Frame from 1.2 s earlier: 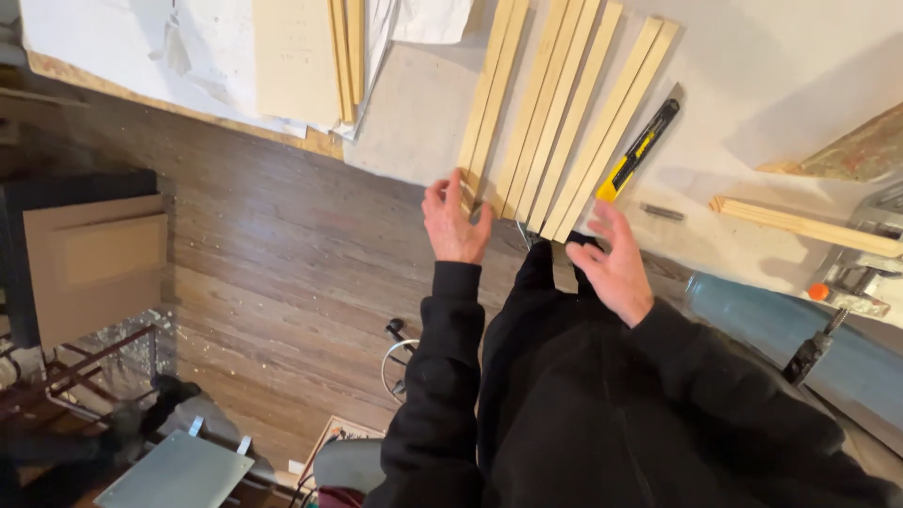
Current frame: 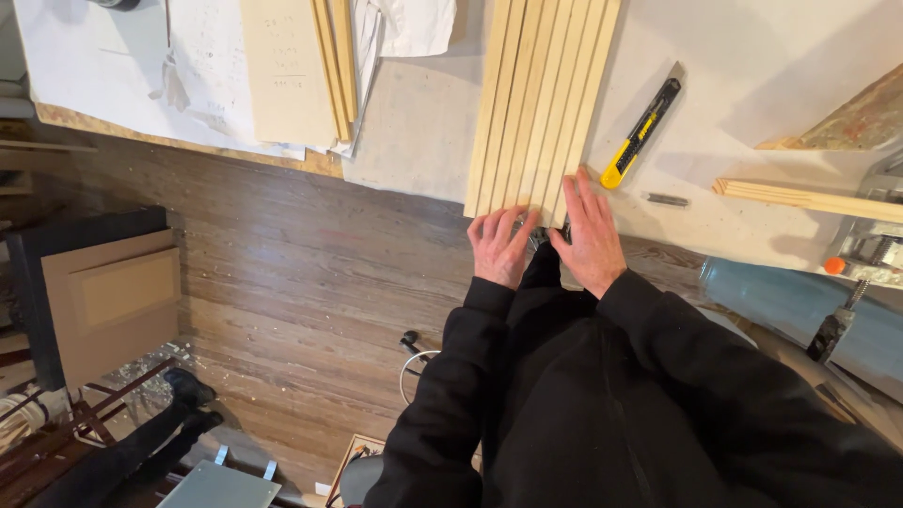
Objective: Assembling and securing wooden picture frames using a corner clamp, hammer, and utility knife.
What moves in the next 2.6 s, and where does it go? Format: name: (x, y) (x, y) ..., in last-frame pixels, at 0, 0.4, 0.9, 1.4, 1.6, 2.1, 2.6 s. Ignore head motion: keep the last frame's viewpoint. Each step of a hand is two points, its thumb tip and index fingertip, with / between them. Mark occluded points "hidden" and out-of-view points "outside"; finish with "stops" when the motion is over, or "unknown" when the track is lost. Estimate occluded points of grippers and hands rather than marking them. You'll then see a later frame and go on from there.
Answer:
left hand: (522, 233)/(532, 210) (519, 230)/(527, 210) (535, 233)/(527, 189) (540, 233)/(528, 188) stops
right hand: (551, 233)/(569, 176) (547, 237)/(562, 180) (545, 240)/(543, 183) stops

